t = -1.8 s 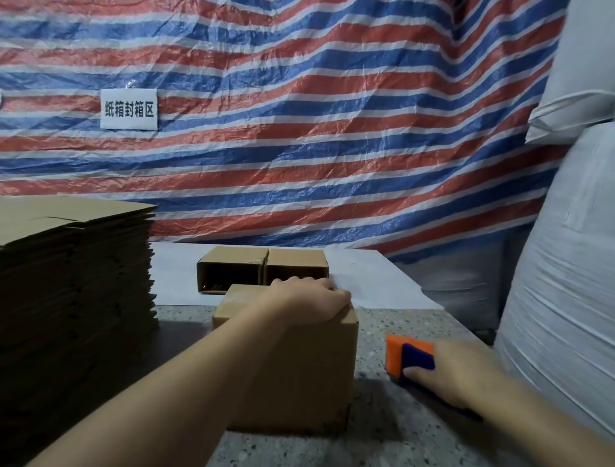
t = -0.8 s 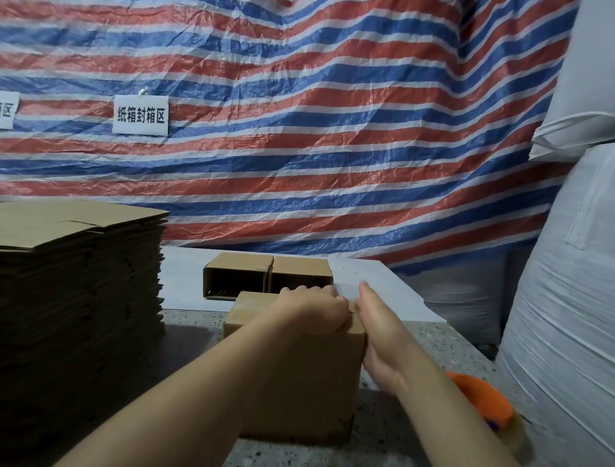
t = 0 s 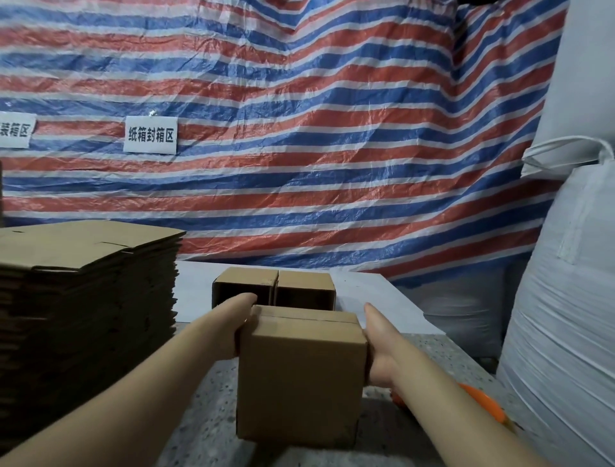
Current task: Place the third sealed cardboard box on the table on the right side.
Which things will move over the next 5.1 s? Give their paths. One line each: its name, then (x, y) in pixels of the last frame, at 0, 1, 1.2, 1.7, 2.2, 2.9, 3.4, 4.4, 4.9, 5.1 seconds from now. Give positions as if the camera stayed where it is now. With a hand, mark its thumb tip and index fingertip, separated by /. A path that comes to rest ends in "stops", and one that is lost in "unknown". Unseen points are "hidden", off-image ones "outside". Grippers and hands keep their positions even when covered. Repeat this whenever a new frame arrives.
brown cardboard box: (302, 376) (305, 356) (308, 361) (325, 311) (379, 278) (376, 313) (363, 299) stops
left hand: (258, 301)/(261, 322) (262, 307)/(267, 315) (258, 291)/(266, 317) (279, 290)/(288, 294) (337, 279)/(340, 254) (351, 319)/(353, 303) (339, 304)/(329, 315) (333, 270)/(325, 308) (213, 326)/(194, 405) (179, 313)/(172, 318)
right hand: (355, 298)/(330, 333) (346, 328)/(353, 329) (371, 296)/(359, 327) (377, 297)/(373, 307) (421, 278)/(418, 268) (413, 322)/(407, 316) (396, 305)/(391, 300) (372, 280)/(371, 289) (287, 324)/(296, 361) (270, 302)/(277, 344)

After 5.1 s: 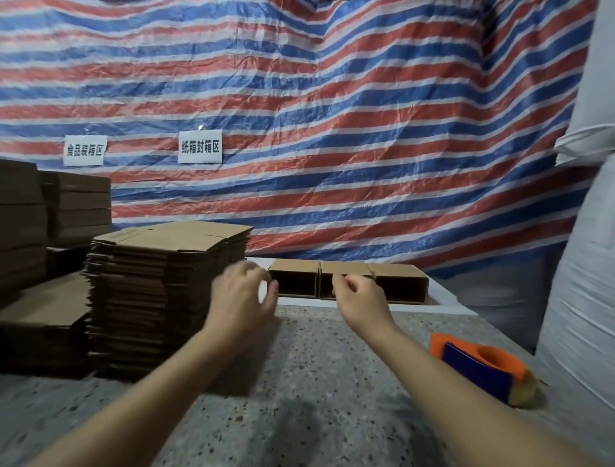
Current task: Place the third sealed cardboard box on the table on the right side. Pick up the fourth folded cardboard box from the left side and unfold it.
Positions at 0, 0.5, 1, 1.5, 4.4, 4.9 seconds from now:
brown cardboard box: (175, 235) (175, 236) (220, 192) (296, 187) hidden (363, 348)
left hand: (275, 280)/(268, 284) (225, 252)/(211, 243) (209, 182)/(212, 185) (265, 115)/(264, 123) unknown
right hand: (335, 272)/(342, 301) (260, 229)/(267, 204) (247, 195)/(281, 172) (364, 124)/(356, 143) unknown

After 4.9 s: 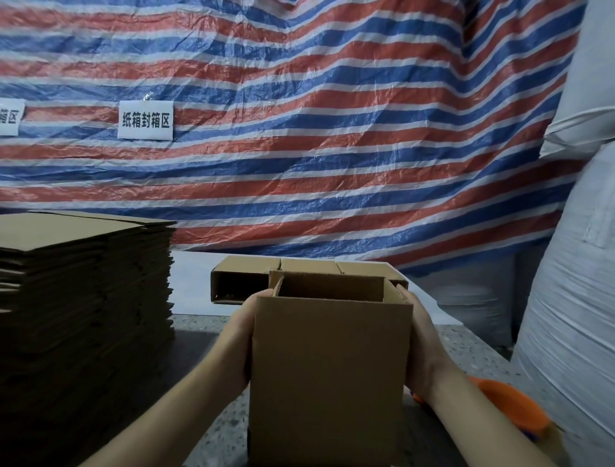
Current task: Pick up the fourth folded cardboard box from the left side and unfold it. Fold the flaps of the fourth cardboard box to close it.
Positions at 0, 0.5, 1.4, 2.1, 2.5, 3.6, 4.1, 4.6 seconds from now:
orange and blue tape gun: (500, 412) (500, 412) (500, 412) (500, 412) (500, 412) (500, 412) (488, 422) (477, 258)
brown cardboard box: (329, 371) (334, 371) (330, 370) (334, 378) (334, 384) (334, 391) (335, 395) (333, 389)
left hand: (289, 298)/(302, 311) (291, 308)/(294, 308) (263, 276)/(294, 306) (289, 307)/(277, 268) (287, 313)/(281, 314) (380, 351)/(366, 302) (382, 352)/(367, 302) (383, 347)/(363, 304)
right hand: (396, 283)/(363, 291) (392, 299)/(365, 317) (376, 306)/(359, 306) (391, 296)/(363, 297) (379, 307)/(363, 315) (406, 335)/(420, 328) (437, 399)/(462, 399) (429, 239)/(437, 270)

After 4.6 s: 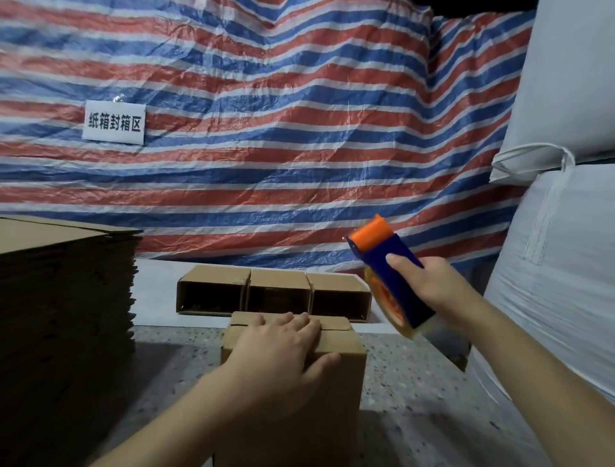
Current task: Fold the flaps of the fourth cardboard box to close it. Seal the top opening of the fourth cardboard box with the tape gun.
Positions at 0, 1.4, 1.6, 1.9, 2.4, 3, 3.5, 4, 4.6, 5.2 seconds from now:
orange and blue tape gun: (392, 276) (320, 275) (319, 276) (333, 280) (334, 283) (319, 292) (309, 292) (304, 294) (301, 295) (310, 290)
brown cardboard box: (291, 395) (294, 381) (294, 381) (294, 381) (294, 381) (294, 381) (294, 381) (294, 381) (294, 381) (294, 386)
left hand: (339, 354)/(324, 314) (270, 252)/(279, 264) (265, 265)/(274, 273) (257, 281)/(264, 288) (238, 276)/(249, 282) (223, 294)/(225, 315) (214, 313)/(217, 331) (230, 326)/(228, 350) (207, 301)/(216, 300) (251, 322)/(258, 294)
right hand: (384, 255)/(390, 283) (311, 239)/(318, 268) (308, 241)/(318, 269) (311, 246)/(328, 264) (315, 251)/(334, 267) (286, 268)/(319, 278) (274, 277)/(312, 284) (271, 281)/(308, 285) (269, 286)/(304, 286) (273, 280)/(314, 281)

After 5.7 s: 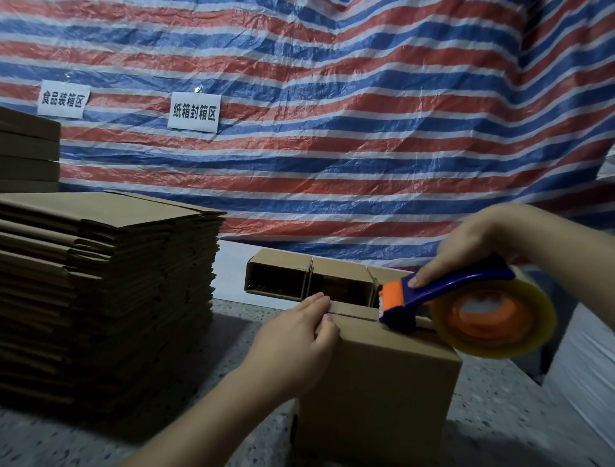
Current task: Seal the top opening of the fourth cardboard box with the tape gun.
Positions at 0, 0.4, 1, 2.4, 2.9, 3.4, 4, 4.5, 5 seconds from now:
orange and blue tape gun: (473, 305) (478, 306) (552, 334) (580, 347) (530, 444) outside stops
left hand: (333, 311)/(334, 288) (397, 332)/(367, 287) (404, 351)/(382, 295) (466, 373)/(446, 323) (467, 371)/(447, 321) (467, 372)/(445, 319) (464, 375)/(437, 313) (436, 306)/(423, 287) (337, 288)/(312, 351)
right hand: (415, 291)/(450, 295) (406, 292)/(444, 295) (477, 312)/(505, 319) (481, 335)/(522, 320) (482, 425)/(529, 441) (525, 261)/(472, 259) (441, 287)/(419, 308) (435, 296)/(406, 316) (433, 305)/(418, 369)

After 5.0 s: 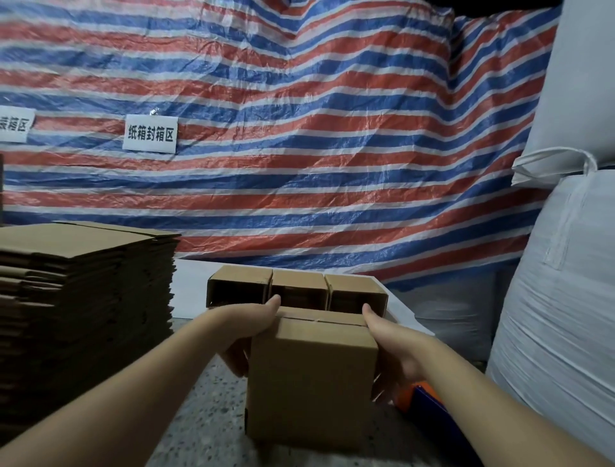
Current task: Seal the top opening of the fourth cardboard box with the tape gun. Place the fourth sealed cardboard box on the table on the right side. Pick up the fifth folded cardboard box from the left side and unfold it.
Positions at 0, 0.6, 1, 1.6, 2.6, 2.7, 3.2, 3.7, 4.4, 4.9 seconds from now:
brown cardboard box: (310, 377) (290, 347) (285, 365) (234, 339) (227, 303) (227, 301) (205, 298) stops
flat folded cardboard box: (79, 237) (79, 237) (79, 237) (79, 237) (79, 237) (79, 237) (79, 237) (79, 237) (62, 240) (140, 188)
left hand: (280, 296)/(260, 353) (264, 334)/(257, 317) (240, 287)/(247, 334) (186, 349)/(205, 335) (196, 312)/(182, 312) (195, 312)/(179, 312) (227, 264)/(228, 268) (130, 238)/(106, 215) (98, 256)/(91, 259) (108, 155)/(95, 157)
right hand: (361, 303)/(355, 360) (325, 368)/(351, 320) (356, 297)/(339, 337) (265, 361)/(274, 324) (252, 320)/(261, 298) (253, 321)/(265, 302) (271, 287)/(273, 286) (234, 260)/(243, 256) (198, 263)/(212, 258) (223, 182)/(261, 188)

